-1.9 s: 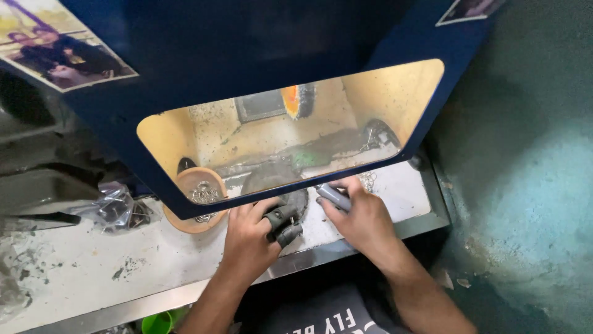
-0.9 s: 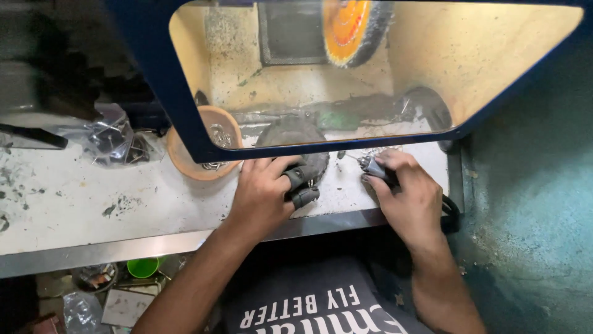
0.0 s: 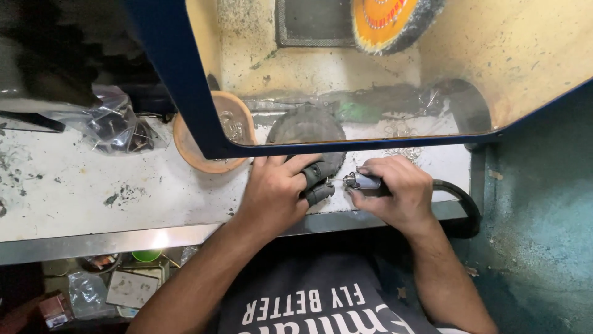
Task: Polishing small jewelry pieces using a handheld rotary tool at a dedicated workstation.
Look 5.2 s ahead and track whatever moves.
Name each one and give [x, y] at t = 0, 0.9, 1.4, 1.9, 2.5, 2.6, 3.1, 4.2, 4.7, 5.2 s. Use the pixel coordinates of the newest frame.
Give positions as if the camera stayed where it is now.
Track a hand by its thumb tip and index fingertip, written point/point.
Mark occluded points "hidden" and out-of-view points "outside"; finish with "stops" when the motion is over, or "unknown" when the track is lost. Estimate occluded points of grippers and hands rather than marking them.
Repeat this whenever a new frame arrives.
grey handheld rotary tool: [368, 183] [369, 182] [369, 183] [369, 181] [369, 181] [369, 181] [369, 181] [368, 182] [417, 183] [415, 181]
left hand: [307, 183]/[320, 178] [319, 180]/[326, 173] [319, 182]/[323, 175] [321, 181]/[327, 174] [316, 182]/[323, 175] [315, 182]/[323, 175] [316, 183]/[323, 174] [315, 186]/[318, 176] [308, 188]/[313, 181] [326, 190]/[314, 177]
right hand: [346, 185]/[361, 170] [348, 185]/[363, 174] [349, 185]/[363, 172] [348, 183]/[363, 171] [350, 185]/[363, 172] [349, 184]/[363, 172] [351, 183]/[363, 172] [349, 184]/[363, 173] [389, 181]/[420, 177] [390, 177]/[421, 175]

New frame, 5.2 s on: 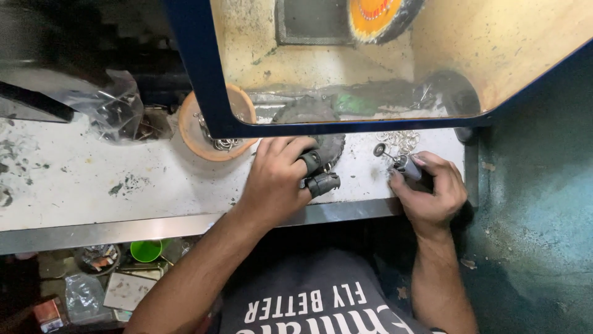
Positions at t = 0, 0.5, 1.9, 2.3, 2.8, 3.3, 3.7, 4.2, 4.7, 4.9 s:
grey handheld rotary tool: [411, 169] [411, 171] [454, 169] [440, 145] [441, 151] [447, 164] [349, 162] [340, 158] [358, 157] [385, 145]
left hand: [326, 178]/[314, 165] [318, 183]/[319, 179] [311, 211]/[315, 189] [309, 210]/[308, 186] [309, 210]/[307, 186] [307, 207]/[305, 182] [313, 201]/[299, 174] [305, 177]/[311, 164] [324, 178]/[320, 163] [330, 177]/[318, 162]
right hand: [388, 165]/[417, 163] [387, 168]/[415, 163] [437, 164]/[452, 150] [432, 146]/[439, 133] [421, 153]/[433, 133] [422, 165]/[431, 149] [341, 176]/[336, 143] [330, 175]/[336, 137] [344, 164]/[357, 138] [373, 149]/[388, 131]

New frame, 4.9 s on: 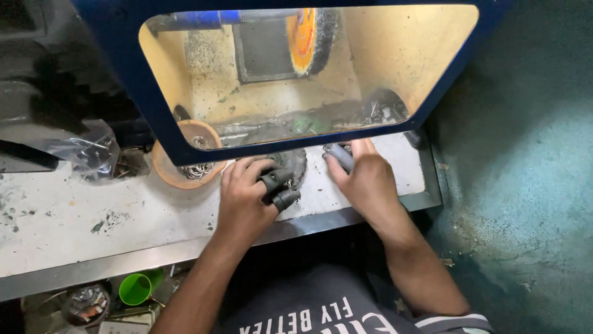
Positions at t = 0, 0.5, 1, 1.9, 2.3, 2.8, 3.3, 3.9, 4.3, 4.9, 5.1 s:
grey handheld rotary tool: [342, 157] [337, 151] [338, 181] [328, 183] [326, 185] [326, 184] [326, 183] [323, 185] [326, 183] stops
right hand: [332, 162]/[343, 145] [328, 153]/[341, 138] [322, 188]/[332, 172] [313, 190]/[321, 175] [313, 191]/[320, 175] [313, 190]/[320, 176] [312, 189]/[319, 175] [310, 191]/[315, 176] [310, 191]/[319, 174] [311, 189]/[320, 174] [314, 187]/[321, 173]

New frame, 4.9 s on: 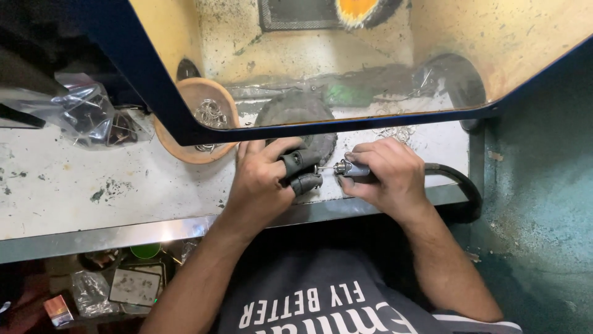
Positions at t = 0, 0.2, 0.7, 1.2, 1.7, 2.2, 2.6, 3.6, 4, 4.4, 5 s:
grey handheld rotary tool: [358, 169] [359, 169] [354, 171] [355, 171] [355, 170] [355, 169] [354, 171] [352, 171] [355, 169] [389, 164] [389, 161]
left hand: [320, 183]/[308, 166] [320, 183]/[309, 167] [318, 182]/[310, 164] [317, 183]/[308, 165] [318, 182]/[309, 165] [318, 183]/[308, 165] [316, 182]/[308, 164] [318, 182]/[309, 162] [319, 181]/[308, 161] [293, 176]/[293, 168] [285, 180]/[294, 170]
right hand: [338, 173]/[350, 157] [341, 171]/[352, 155] [336, 175]/[347, 159] [338, 173]/[348, 158] [337, 174]/[349, 158] [337, 173]/[347, 158] [336, 175]/[347, 159] [335, 175]/[344, 158] [337, 173]/[349, 159] [366, 163]/[392, 155] [367, 156]/[394, 150]

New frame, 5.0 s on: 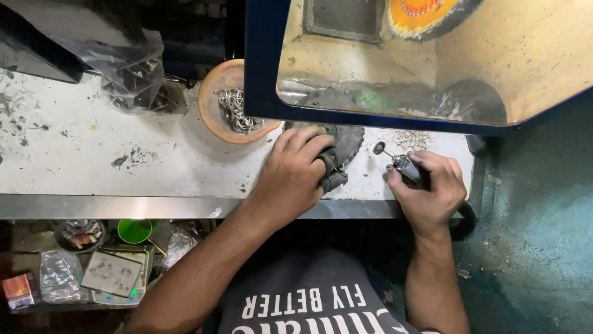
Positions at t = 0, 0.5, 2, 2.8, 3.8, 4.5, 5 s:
grey handheld rotary tool: [409, 169] [409, 169] [447, 194] [454, 150] [353, 150] [357, 141] [362, 143]
left hand: [312, 174]/[323, 164] [326, 172]/[325, 162] [346, 207]/[339, 184] [342, 202]/[347, 181] [335, 203]/[333, 172] [329, 190]/[329, 157] [316, 179]/[319, 167]
right hand: [388, 162]/[414, 159] [388, 163]/[413, 160] [432, 188]/[453, 177] [446, 153]/[457, 159] [347, 165]/[352, 156] [340, 158]/[351, 133] [341, 161]/[355, 132]

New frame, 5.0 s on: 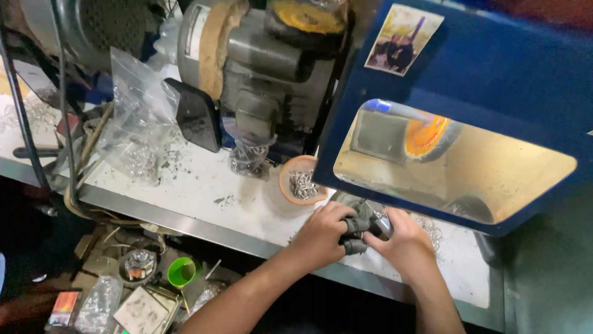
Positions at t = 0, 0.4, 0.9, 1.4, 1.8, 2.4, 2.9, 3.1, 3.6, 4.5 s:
grey handheld rotary tool: [384, 225] [387, 228] [391, 234] [421, 233] [412, 229] [410, 243] [416, 252] [414, 253] [414, 258] [409, 257]
small silver jewelry piece: hidden hidden hidden [360, 236] [360, 237] [356, 236] [350, 236] [339, 235] [349, 235] [359, 236]
left hand: [345, 243]/[348, 234] [356, 247]/[348, 234] [344, 241]/[346, 233] [354, 246]/[354, 231] [355, 249]/[358, 227] [354, 247]/[353, 221] [336, 243]/[344, 220] [326, 232]/[333, 215] [340, 243]/[348, 222] [356, 247]/[351, 229]
right hand: [366, 236]/[379, 216] [366, 236]/[383, 217] [376, 236]/[392, 218] [409, 231]/[426, 228] [401, 227]/[420, 231] [396, 247]/[418, 238] [405, 250]/[419, 243] [403, 252]/[416, 244] [405, 255]/[415, 248] [395, 256]/[409, 245]

